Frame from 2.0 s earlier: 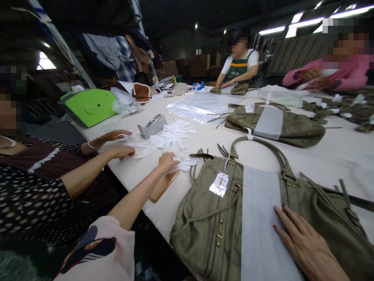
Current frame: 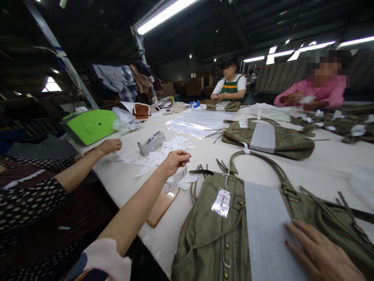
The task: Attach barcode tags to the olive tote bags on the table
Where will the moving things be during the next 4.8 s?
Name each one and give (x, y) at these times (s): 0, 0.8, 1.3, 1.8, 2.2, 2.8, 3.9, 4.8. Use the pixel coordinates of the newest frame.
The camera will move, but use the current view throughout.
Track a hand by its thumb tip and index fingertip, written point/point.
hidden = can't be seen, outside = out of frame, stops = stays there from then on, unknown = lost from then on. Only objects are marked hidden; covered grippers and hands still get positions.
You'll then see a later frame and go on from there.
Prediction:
white barcode tag: (175, 178) (248, 236) (253, 224) (246, 204) (251, 198) (245, 191) (241, 195) (239, 190)
left hand: (191, 157)/(188, 157) (222, 171)/(226, 170) (228, 174)/(233, 169) (223, 168)/(223, 170) (226, 166)/(227, 167) (238, 170)/(236, 171) (238, 180)/(237, 180) (236, 176)/(236, 177)
right hand: (288, 241)/(281, 225) (246, 195)/(245, 203) (240, 185)/(242, 192) (236, 183)/(235, 185) (240, 176)/(241, 182) (244, 177)/(244, 175) (240, 179)/(239, 177) (238, 174)/(238, 177)

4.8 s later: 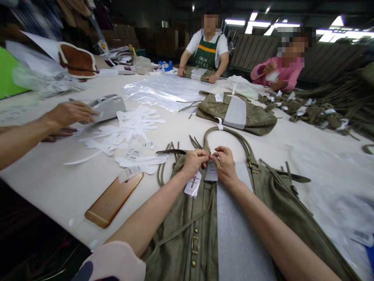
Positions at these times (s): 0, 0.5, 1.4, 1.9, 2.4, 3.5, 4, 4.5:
olive tote bag with white band: (237, 222) (237, 222) (237, 222) (237, 222) (237, 222) (237, 222) (216, 247) (193, 276)
white barcode tag: (212, 172) (211, 172) (212, 170) (212, 170) (212, 170) (228, 162) (218, 165) (208, 168)

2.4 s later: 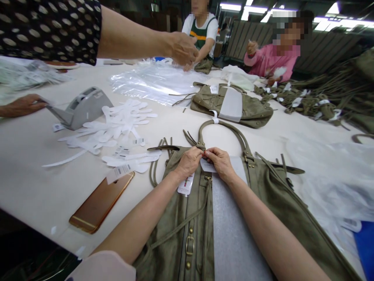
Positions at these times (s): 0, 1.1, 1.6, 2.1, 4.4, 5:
olive tote bag with white band: (232, 219) (232, 219) (208, 255) outside (280, 207) (237, 95)
white barcode tag: (207, 165) (224, 155) (214, 159) (203, 163) (196, 118) (216, 84)

